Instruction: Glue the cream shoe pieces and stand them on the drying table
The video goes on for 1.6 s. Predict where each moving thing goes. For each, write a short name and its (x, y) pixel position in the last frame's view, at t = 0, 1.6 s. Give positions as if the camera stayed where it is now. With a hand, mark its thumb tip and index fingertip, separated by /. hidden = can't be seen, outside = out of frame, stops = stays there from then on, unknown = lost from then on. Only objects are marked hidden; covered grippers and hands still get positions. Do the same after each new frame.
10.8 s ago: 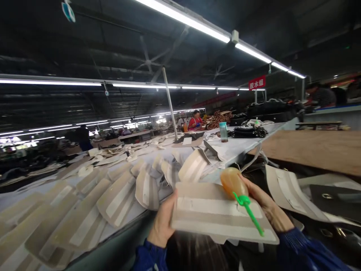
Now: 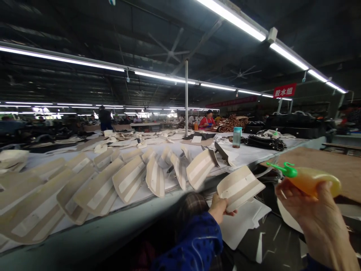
amber glue bottle with green nozzle: (311, 182) (261, 180)
cream shoe piece with white strip: (240, 187) (226, 180)
left hand: (232, 193)/(231, 193) (224, 186)/(225, 186)
right hand: (323, 178)/(302, 174) (267, 179)/(258, 178)

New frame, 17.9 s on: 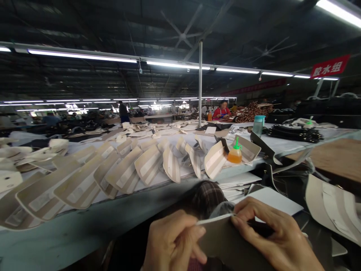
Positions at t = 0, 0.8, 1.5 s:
olive-grey shoe piece with pale edge: (228, 245) (220, 246) (219, 233)
left hand: (199, 222)/(200, 243) (213, 211)/(209, 230) (197, 215)/(201, 225)
right hand: (233, 216)/(243, 233) (225, 218)/(239, 231) (237, 218)/(228, 206)

